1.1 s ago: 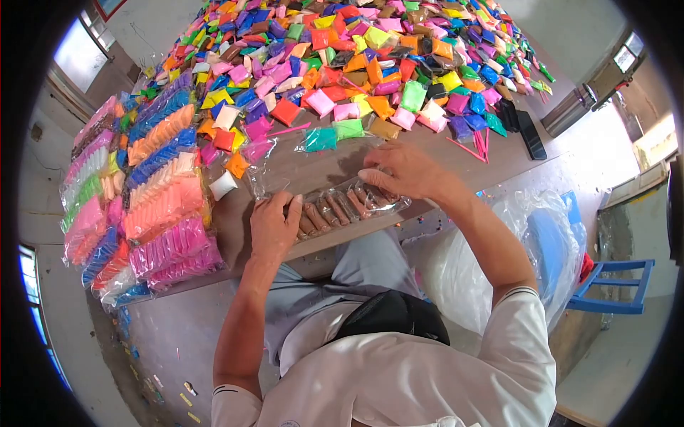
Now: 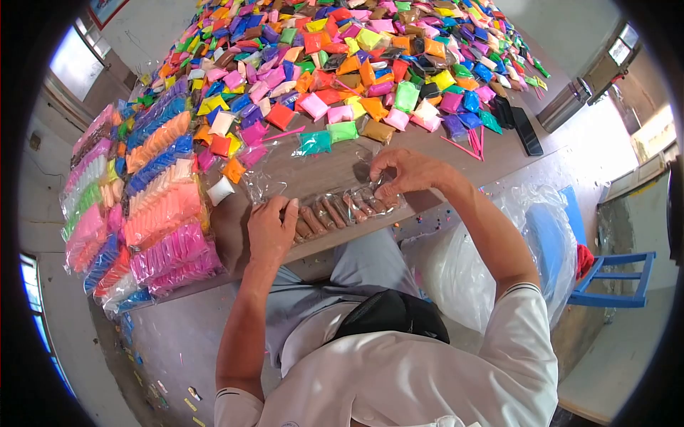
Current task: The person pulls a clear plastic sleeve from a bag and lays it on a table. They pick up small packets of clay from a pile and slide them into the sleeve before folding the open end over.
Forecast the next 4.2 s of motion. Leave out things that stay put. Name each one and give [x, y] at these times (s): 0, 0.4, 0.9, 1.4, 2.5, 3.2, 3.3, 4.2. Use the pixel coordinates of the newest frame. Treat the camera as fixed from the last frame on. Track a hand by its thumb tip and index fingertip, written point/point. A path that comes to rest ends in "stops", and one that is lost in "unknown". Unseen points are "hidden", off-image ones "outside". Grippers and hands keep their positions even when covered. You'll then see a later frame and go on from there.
clear plastic sleeve of brown clay packets: [327, 201] [328, 201] [324, 206] [323, 210] [310, 205] [320, 200] [319, 200] [316, 204]
right hand: [380, 199]/[377, 180] [383, 172]/[383, 162] [339, 220]/[339, 196] [320, 225]/[312, 212] [326, 205]/[341, 190] [350, 151]/[357, 135] [349, 147]/[353, 137] [354, 143]/[355, 134]

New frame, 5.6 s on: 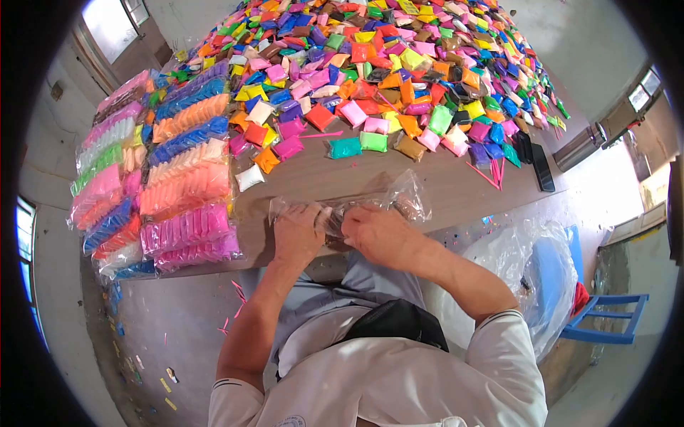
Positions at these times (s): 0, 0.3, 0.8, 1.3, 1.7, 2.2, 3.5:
left hand: [327, 214]/[318, 214] [325, 216]/[317, 215] [266, 229]/[278, 228] [279, 233]/[285, 244] [276, 244]/[279, 257] [279, 246]/[279, 257] [287, 247]/[281, 260]
right hand: [351, 243]/[352, 235] [351, 248]/[354, 242] [357, 248]/[352, 242] [358, 249]/[353, 245] [357, 244]/[361, 236] [418, 200]/[421, 205] [337, 267]/[330, 229]

